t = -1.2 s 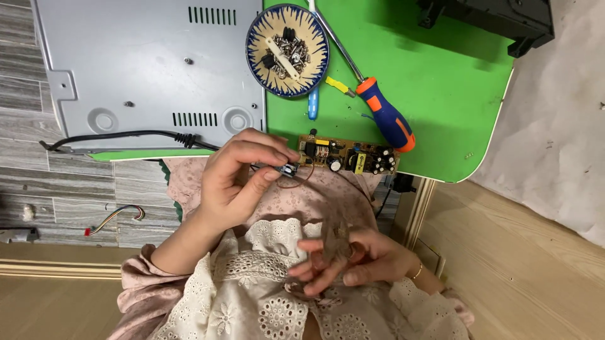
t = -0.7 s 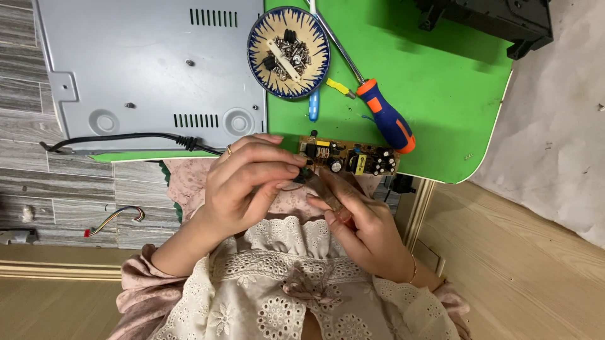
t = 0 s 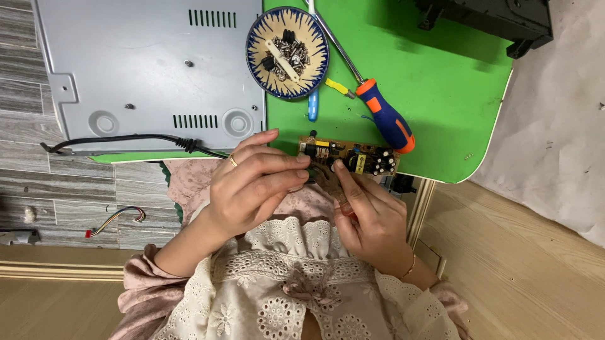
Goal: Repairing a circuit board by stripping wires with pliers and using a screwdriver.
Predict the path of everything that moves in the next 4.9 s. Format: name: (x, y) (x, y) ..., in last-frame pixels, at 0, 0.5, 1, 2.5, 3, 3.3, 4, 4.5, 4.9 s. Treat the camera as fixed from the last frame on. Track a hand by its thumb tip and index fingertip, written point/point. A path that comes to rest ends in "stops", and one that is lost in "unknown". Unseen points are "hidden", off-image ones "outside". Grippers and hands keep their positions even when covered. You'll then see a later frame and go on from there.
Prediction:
rusty pliers with red handles: (338, 194) (340, 196) (329, 215) (336, 215) (336, 213) (343, 207) (330, 213) (330, 213) (379, 187)
small black switch with wires: (308, 174) (306, 172) (294, 169) (303, 178) (305, 172) (303, 173) (298, 168) (302, 168) (304, 177)
left hand: (298, 182)/(302, 178) (296, 178)/(297, 174) (282, 162)/(291, 156) (297, 166)/(307, 160) (301, 171)/(309, 155) (298, 173)/(302, 155) (288, 167)/(294, 149) (291, 166)/(299, 152) (294, 174)/(301, 161)
right hand: (342, 203)/(341, 163) (340, 211)/(337, 170) (336, 236)/(333, 205) (353, 234)/(338, 213) (355, 234)/(335, 213) (355, 227)/(330, 211) (338, 236)/(317, 231) (339, 231)/(317, 229) (389, 203)/(375, 170)

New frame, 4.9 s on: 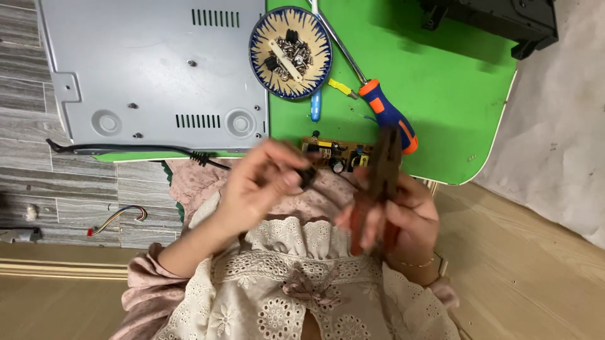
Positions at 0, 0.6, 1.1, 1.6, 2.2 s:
rusty pliers with red handles: (380, 187) (334, 213) (336, 202) (330, 198) (410, 154)
small black switch with wires: (305, 177) (296, 173) (279, 159) (276, 166) (290, 165)
left hand: (295, 173)/(302, 161) (291, 170)/(305, 162) (266, 155)/(280, 134) (269, 158)/(288, 150) (286, 177)/(282, 164)
right hand: (390, 204)/(377, 170) (360, 215)/(317, 211) (354, 214)/(322, 213) (342, 217)/(316, 202) (399, 173)/(410, 145)

